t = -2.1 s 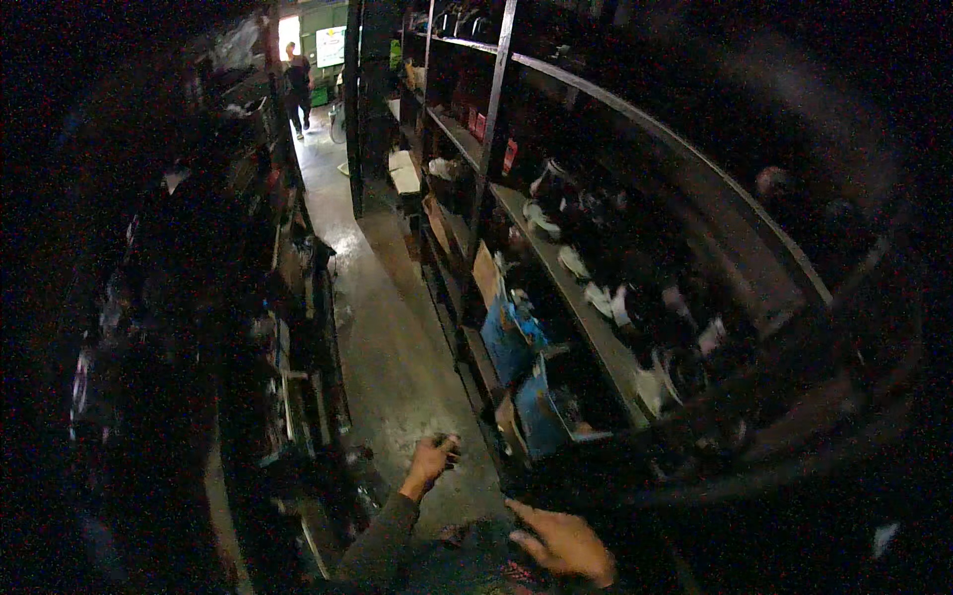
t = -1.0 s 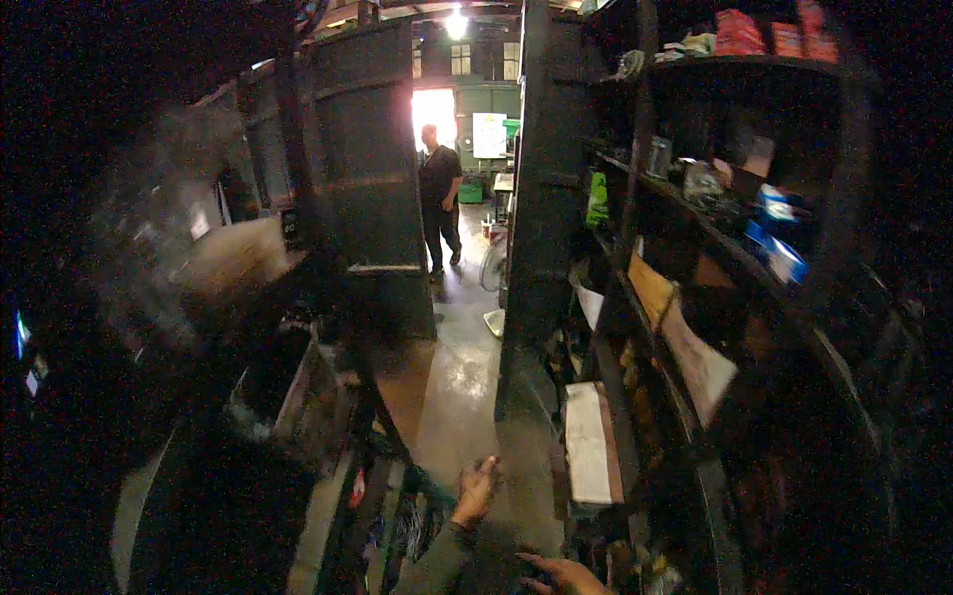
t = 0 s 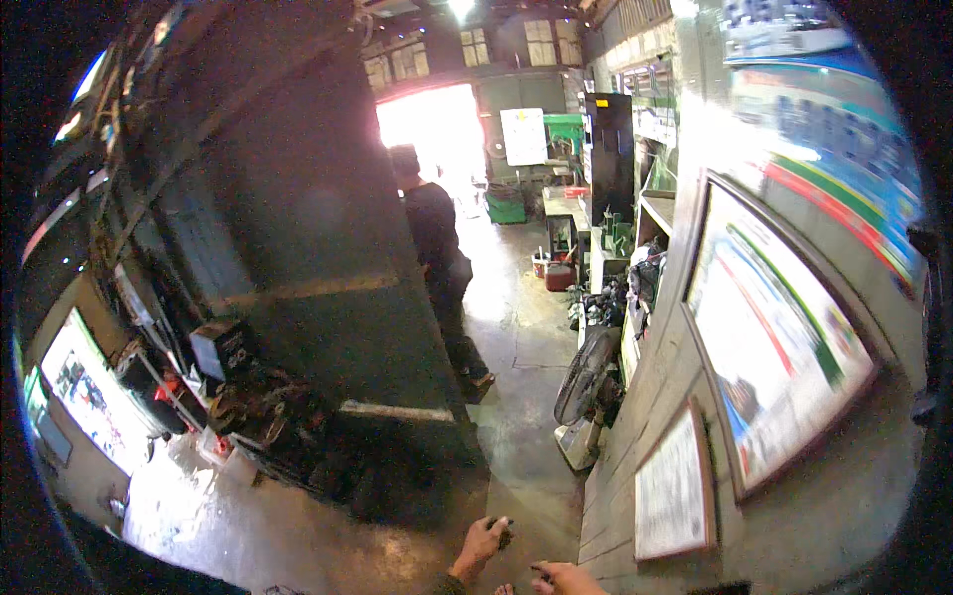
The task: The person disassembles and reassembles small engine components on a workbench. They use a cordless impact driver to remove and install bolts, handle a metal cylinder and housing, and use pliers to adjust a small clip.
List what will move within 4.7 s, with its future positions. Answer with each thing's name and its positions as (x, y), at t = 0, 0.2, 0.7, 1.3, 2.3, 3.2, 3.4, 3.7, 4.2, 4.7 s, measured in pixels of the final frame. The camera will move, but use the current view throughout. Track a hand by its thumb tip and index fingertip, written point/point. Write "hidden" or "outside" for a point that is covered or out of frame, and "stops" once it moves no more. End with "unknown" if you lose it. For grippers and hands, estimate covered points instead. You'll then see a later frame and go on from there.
left hand: (505, 522)/(503, 523) (502, 431)/(505, 438) (489, 353)/(493, 360) (452, 341)/(458, 349) (561, 284)/(557, 288) (535, 250)/(534, 257) (523, 229)/(524, 236) (505, 220)/(505, 224) (457, 252)/(459, 254) (463, 186)/(464, 189)
right hand: (531, 581)/(531, 569) (550, 496)/(552, 485) (513, 351)/(516, 350) (505, 281)/(504, 282) (816, 196)/(827, 204) unknown

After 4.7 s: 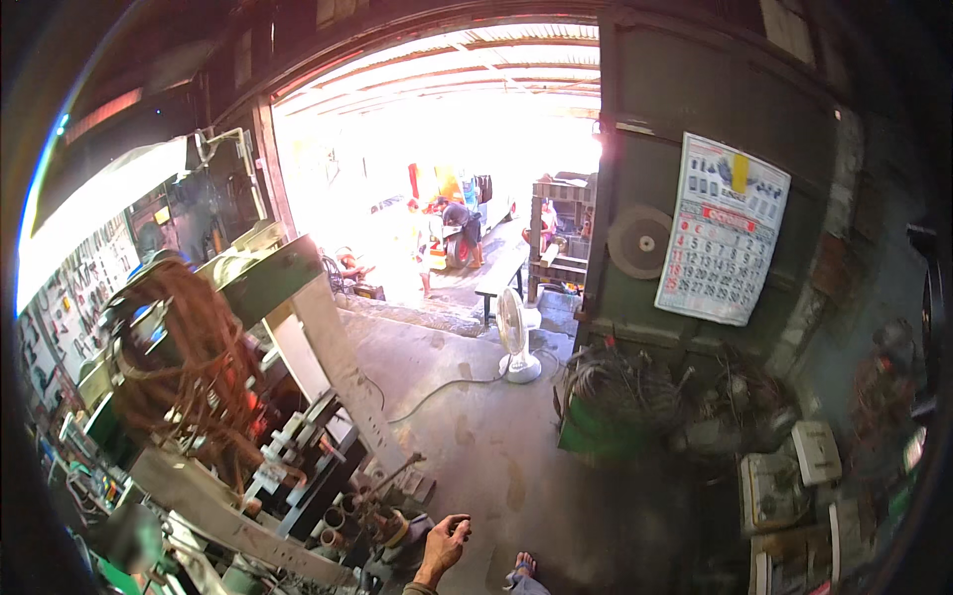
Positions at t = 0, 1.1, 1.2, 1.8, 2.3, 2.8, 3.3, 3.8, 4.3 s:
left hand: (465, 524)/(467, 521) (399, 314)/(399, 323) (389, 327)/(389, 336) (349, 310)/(353, 314) (331, 295)/(335, 299) (319, 300)/(320, 311) (298, 281)/(302, 287) (307, 280)/(311, 288) (311, 272)/(315, 279)
right hand: outside (500, 370)/(507, 377) (482, 336)/(490, 342) (429, 293)/(434, 299) (402, 280)/(406, 285) (370, 261)/(372, 265) (365, 275)/(368, 279) (353, 264)/(356, 268) (345, 266)/(346, 270)

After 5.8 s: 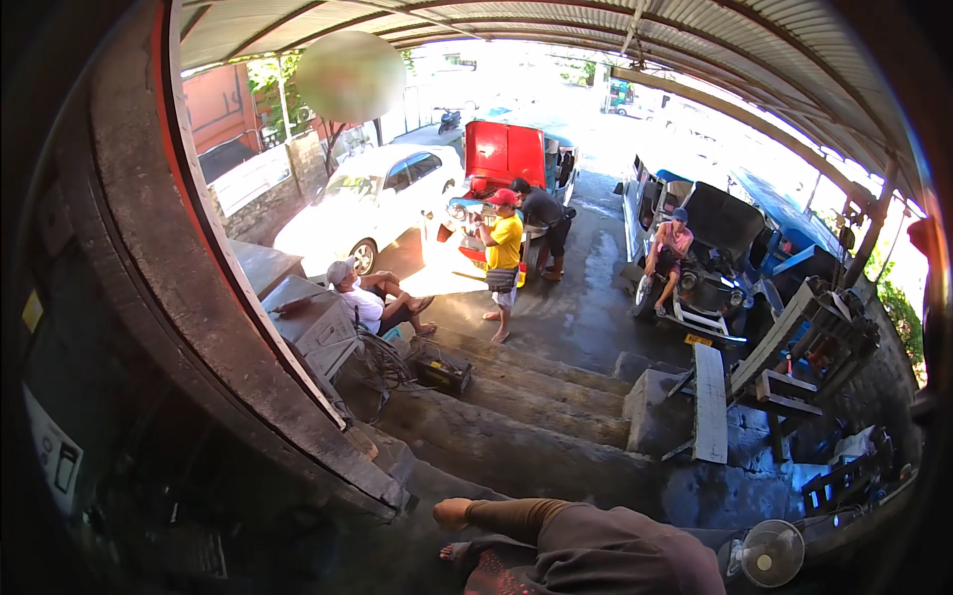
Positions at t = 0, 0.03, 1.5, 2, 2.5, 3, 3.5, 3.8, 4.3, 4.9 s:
right hand: (448, 522)/(448, 521) (445, 523)/(445, 522) (318, 594)/(319, 585) (300, 583)/(303, 578) (155, 589)/(155, 585) unknown

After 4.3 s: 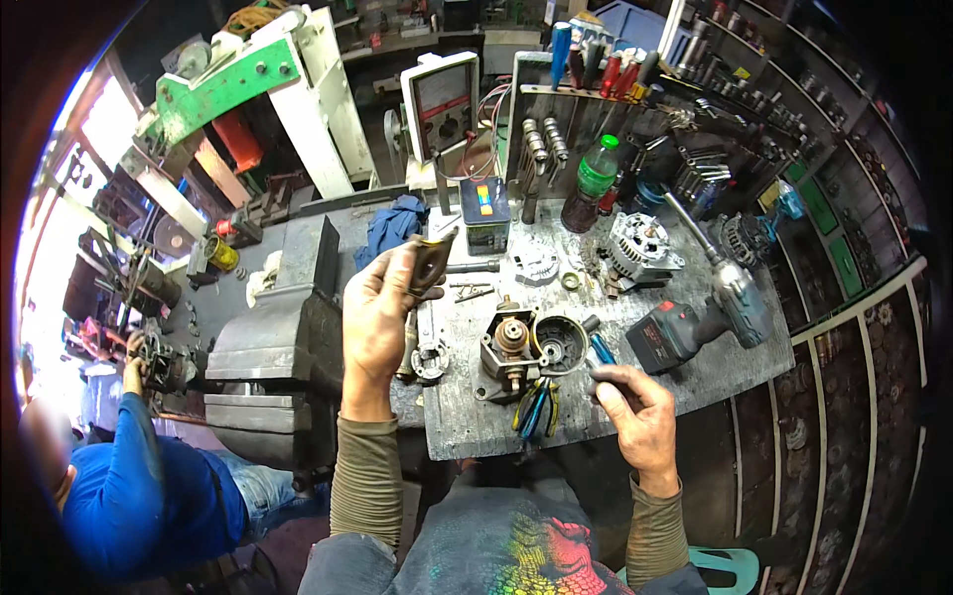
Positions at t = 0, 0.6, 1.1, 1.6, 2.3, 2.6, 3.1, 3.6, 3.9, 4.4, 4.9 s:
small metal solenoid end cover: (427, 263) (423, 334) (454, 331) stops
solenoid plunger with copper disc: (512, 333) (517, 339) (570, 301) (584, 293) (551, 247) (565, 260) (547, 269) (456, 267) (410, 327) (424, 329) (423, 329)
left hand: (403, 252)/(426, 249) (400, 335)/(416, 322) (451, 319)/(448, 320) (447, 309)/(434, 301) (468, 275)/(464, 275) (475, 299)/(471, 292) (485, 270)/(482, 262) (449, 276)/(443, 262) (413, 333)/(403, 330) (423, 340)/(414, 326) (524, 388)/(511, 328)
right hand: (598, 388)/(596, 372) (522, 360)/(520, 316) (577, 292)/(591, 274) (599, 271)/(592, 270) (572, 232)/(554, 241) (588, 248)/(567, 258) (563, 276)/(567, 253) (549, 279)/(552, 247) (581, 306)/(582, 288) (596, 329)/(593, 314) (577, 387)/(572, 376)

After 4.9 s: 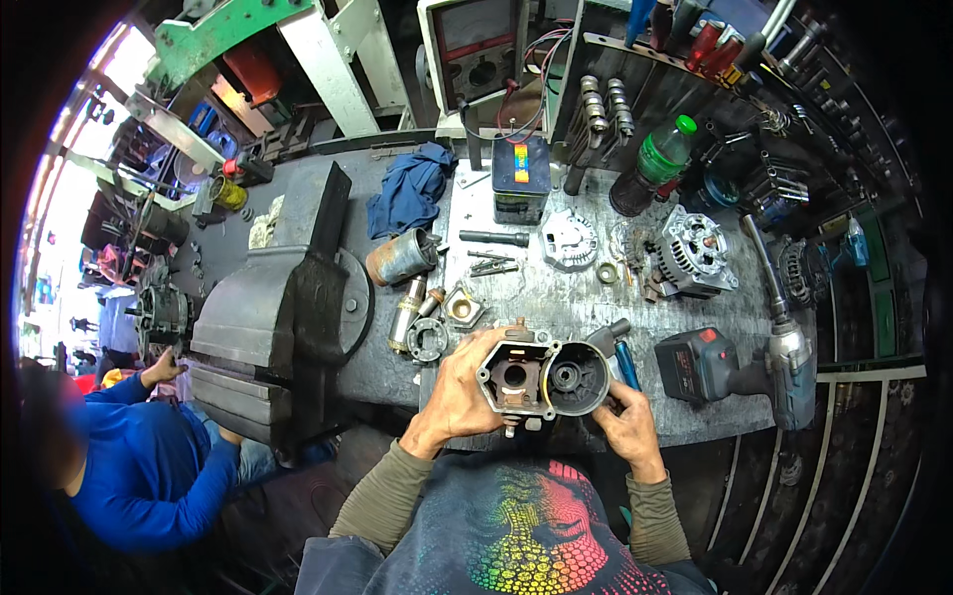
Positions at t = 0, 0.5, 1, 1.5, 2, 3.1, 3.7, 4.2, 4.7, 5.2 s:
cast metal starter motor housing: (539, 379) (505, 407) (436, 404) (416, 410) (456, 398) (486, 429) (490, 392) (488, 390) (499, 385) (493, 380)
dark hollow metal cylinder: (584, 405) (577, 373) (527, 354) (568, 314) (557, 304) (558, 294) stops
left hand: (528, 404)/(525, 335) (515, 410)/(497, 342) (459, 434)/(421, 367) (451, 449)/(414, 381) (477, 441)/(450, 387) (477, 389)/(508, 397) (462, 374)/(500, 391) (443, 370)/(449, 360) (494, 350)/(488, 345) (451, 313)/(441, 299)
right hand: (588, 402)/(586, 388) (573, 397)/(568, 393) (536, 374)/(533, 360) (595, 326)/(595, 322) (589, 312)/(588, 313) (565, 428)/(561, 403) (539, 423)/(548, 363) (584, 413)/(600, 368) (601, 435)/(614, 407) (789, 413)/(792, 404)

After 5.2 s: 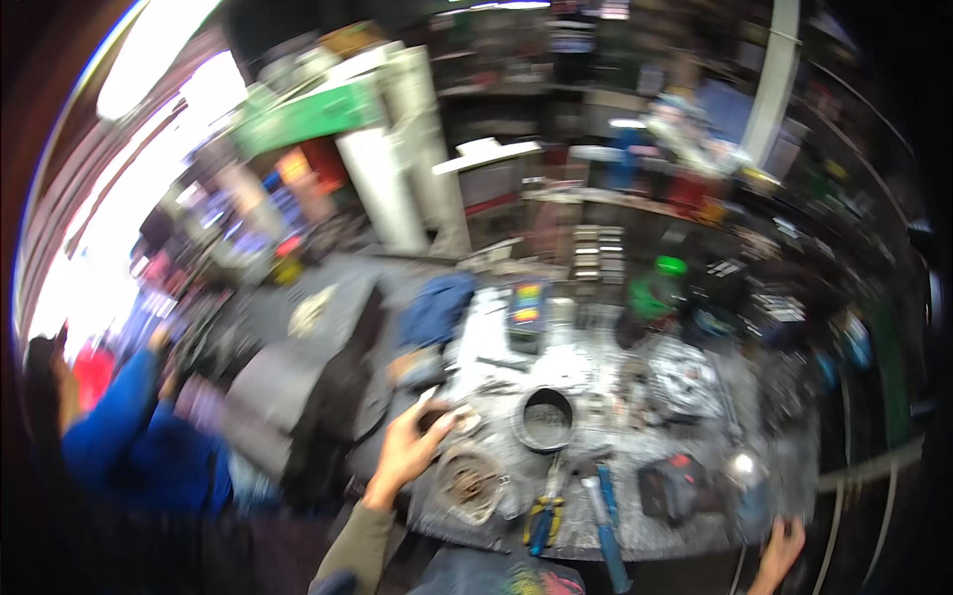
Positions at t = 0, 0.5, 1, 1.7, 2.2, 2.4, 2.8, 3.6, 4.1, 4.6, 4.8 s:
cordless impact driver: (715, 494) (711, 500) (712, 492) (678, 482) hidden hidden hidden (734, 494) (754, 487) (740, 489) (740, 489)
long steel socket bit: (721, 385) (721, 385) (674, 331) (341, 346) (315, 344) stops
left hand: (448, 423)/(443, 411) (658, 434)/(681, 402) (663, 347)/(675, 327) (340, 358)/(335, 341) (299, 340)/(306, 316) (215, 379)/(223, 369) (238, 445)/(245, 443) (278, 390)/(277, 379) (400, 458)/(393, 441) (467, 477)/(461, 456) (464, 482)/(462, 462)
right hand: (772, 524)/(777, 515) (677, 513)/(709, 476) (696, 493)/(701, 474) (740, 486)/(741, 488) (572, 456)/(594, 446) (468, 426)/(479, 415) (412, 432)/(418, 419) (620, 517)/(633, 489) (770, 476)/(776, 449) (771, 454)/(773, 436) (771, 453)/(773, 434)

